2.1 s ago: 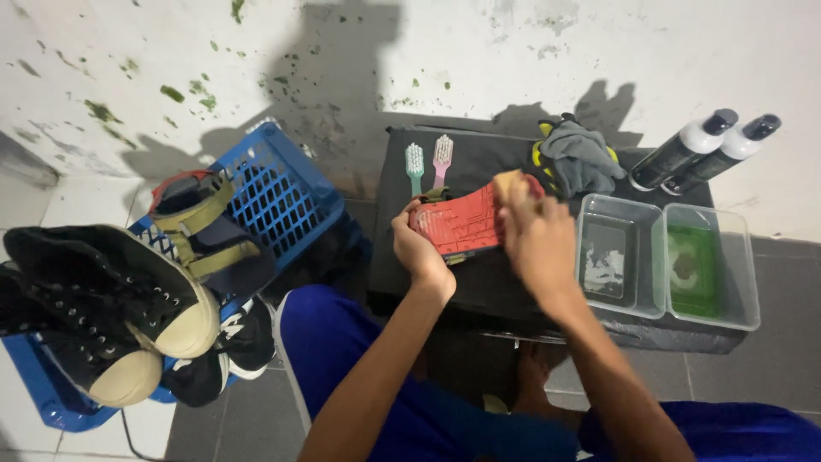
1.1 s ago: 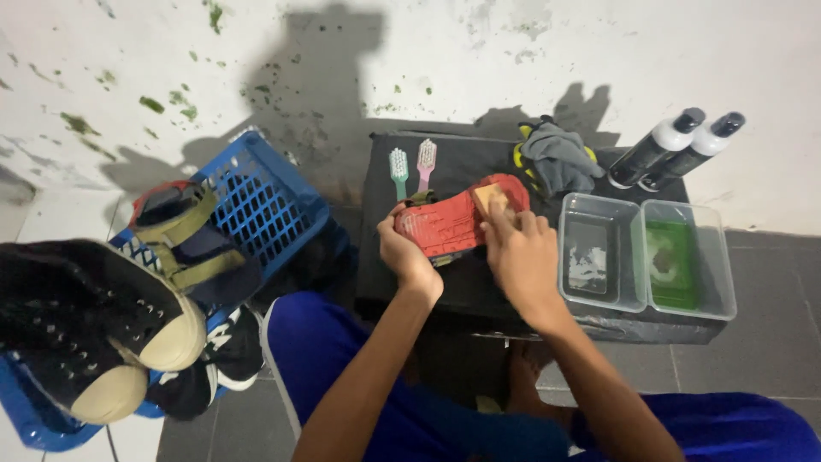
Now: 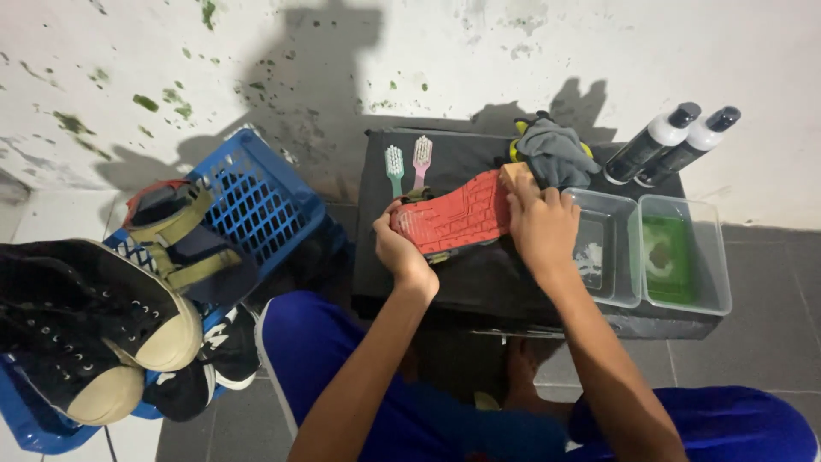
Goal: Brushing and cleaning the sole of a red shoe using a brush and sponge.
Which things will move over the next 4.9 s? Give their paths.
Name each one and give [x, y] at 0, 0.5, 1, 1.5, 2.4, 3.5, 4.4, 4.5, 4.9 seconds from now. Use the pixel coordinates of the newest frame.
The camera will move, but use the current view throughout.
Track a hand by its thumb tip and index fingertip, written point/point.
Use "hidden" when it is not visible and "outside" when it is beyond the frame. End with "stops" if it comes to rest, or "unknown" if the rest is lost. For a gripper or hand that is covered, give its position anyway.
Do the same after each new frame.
wooden scrub brush: [518, 180] [508, 174] [505, 185] [484, 195] [467, 206] [470, 200] [459, 203] [430, 217] [441, 211]
right hand: [509, 198]/[519, 183] [497, 190]/[507, 175] [493, 205]/[503, 188] [476, 218]/[481, 201] [459, 232]/[463, 221] [466, 221]/[471, 203] [451, 225]/[459, 207] [425, 244]/[435, 242] [432, 236]/[442, 227]

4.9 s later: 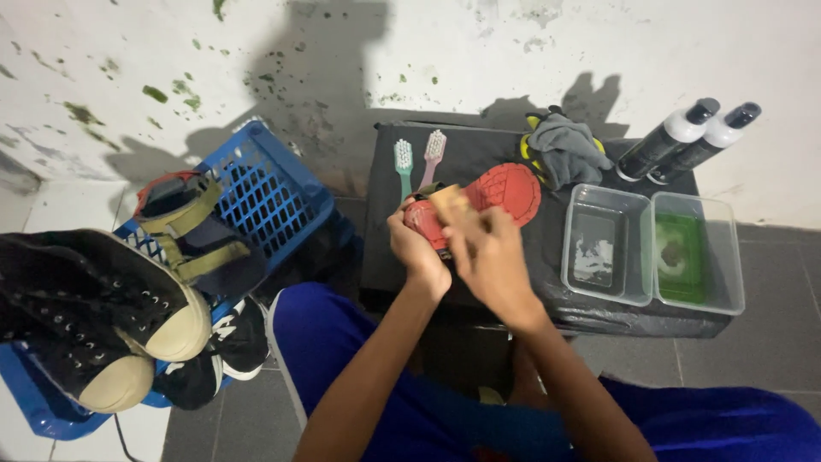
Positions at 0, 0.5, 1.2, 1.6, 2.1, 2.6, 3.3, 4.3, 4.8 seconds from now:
wooden scrub brush: [452, 205] [437, 216] [492, 195] [510, 179] [496, 187] [500, 190] [502, 190] [469, 201] [496, 185]
right hand: [442, 230]/[452, 221] [430, 246]/[433, 218] [481, 217]/[490, 198] [500, 199]/[510, 182] [486, 212]/[490, 194] [492, 214]/[499, 201] [492, 211]/[496, 201] [464, 229]/[466, 209] [489, 208]/[497, 195]

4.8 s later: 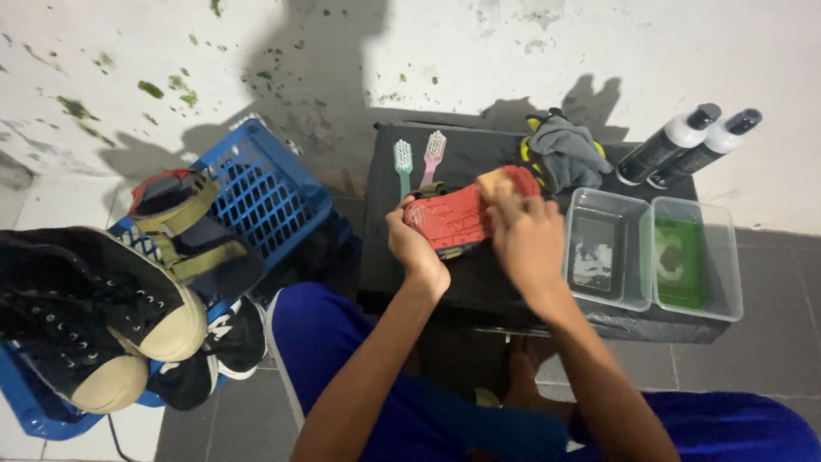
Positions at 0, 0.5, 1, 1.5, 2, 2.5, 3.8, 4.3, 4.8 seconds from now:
wooden scrub brush: [496, 187] [524, 176] [523, 173] [514, 186] [518, 188] [535, 182] [497, 200] [507, 214] [497, 225]
right hand: [489, 211]/[497, 197] [514, 194]/[525, 180] [511, 191]/[522, 179] [501, 209]/[512, 194] [506, 210]/[518, 204] [524, 197]/[537, 191] [488, 224]/[495, 211] [498, 236]/[507, 217] [486, 247]/[493, 228]

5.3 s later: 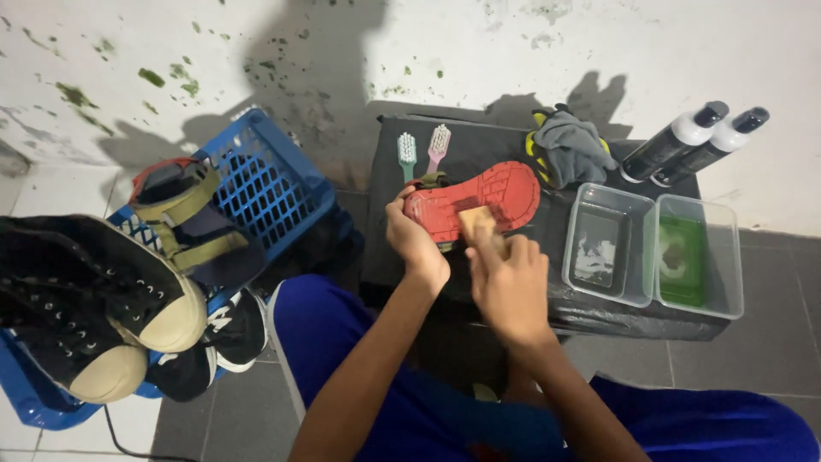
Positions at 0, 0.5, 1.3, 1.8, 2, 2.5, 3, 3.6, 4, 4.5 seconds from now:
red-soled sandal: [471, 203] [470, 199] [473, 200] [470, 201] [473, 202] [479, 202] [491, 203] [494, 205] [494, 206] [456, 209]
wooden scrub brush: [477, 225] [469, 222] [472, 222] [484, 206] [524, 177] [646, 199] [709, 251] [726, 249] [679, 242] [523, 243]
left hand: [403, 198]/[416, 182] [398, 198]/[414, 181] [402, 197]/[415, 182] [401, 197]/[417, 180] [403, 194]/[417, 178] [404, 202]/[417, 183] [410, 200]/[427, 183] [414, 200]/[433, 182] [417, 200]/[437, 185] [385, 170]/[402, 162]
right hand: [466, 250]/[472, 234] [461, 250]/[465, 231] [461, 252]/[466, 231] [474, 233]/[482, 211] [509, 194]/[522, 183] [633, 224]/[655, 194] [700, 270]/[719, 255] [710, 273]/[731, 252] [670, 270]/[684, 243] [514, 265]/[528, 240]

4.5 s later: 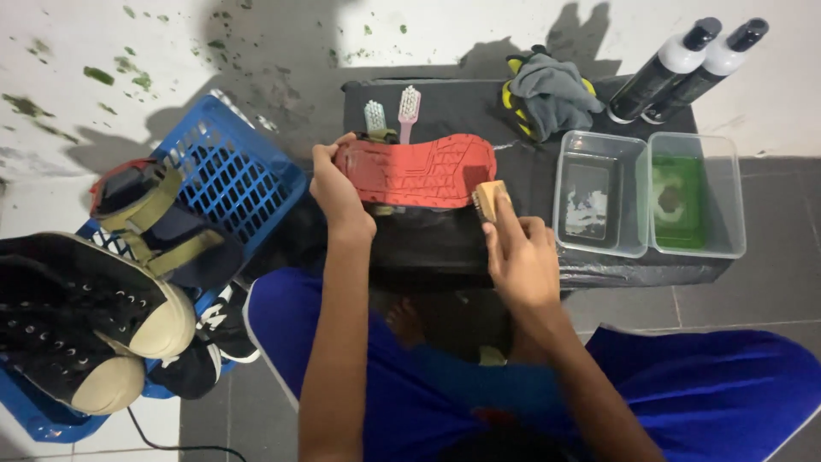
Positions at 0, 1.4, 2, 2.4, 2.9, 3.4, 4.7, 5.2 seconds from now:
wooden scrub brush: [493, 201] [474, 202] [467, 197] [477, 188] [488, 171] [482, 179] [464, 194] [451, 195]
left hand: [335, 141]/[353, 130] [318, 134]/[344, 124] [318, 136]/[344, 127] stops
right hand: [485, 225]/[497, 198] [462, 223]/[473, 199] [455, 217]/[468, 194] [466, 206]/[483, 184] [472, 189]/[490, 167] [464, 199]/[483, 176] [447, 214]/[464, 189] [433, 218]/[449, 191]

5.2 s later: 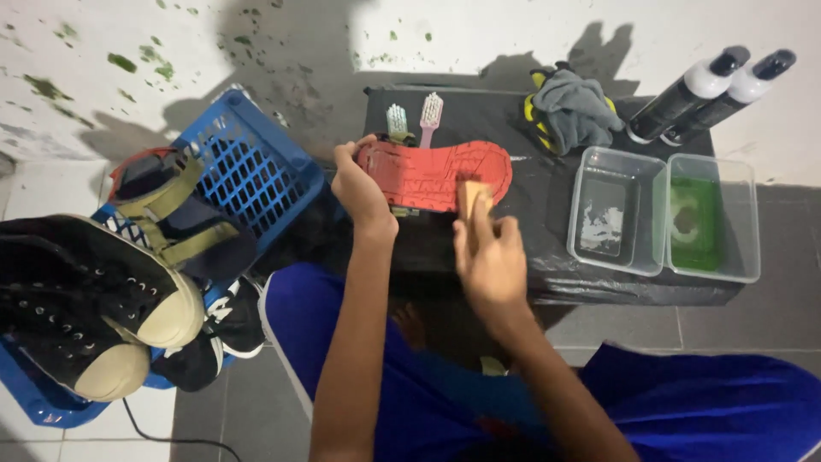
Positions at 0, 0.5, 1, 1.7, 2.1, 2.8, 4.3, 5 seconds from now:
wooden scrub brush: [476, 201] [497, 192] [511, 182] [496, 197] [497, 190] [520, 155] [473, 173] [515, 171]
right hand: [456, 224]/[474, 197] [478, 211]/[499, 189] [491, 197]/[513, 177] [474, 215]/[495, 194] [476, 207]/[496, 186] [505, 168]/[523, 150] [459, 199]/[474, 170] [493, 190]/[517, 166]

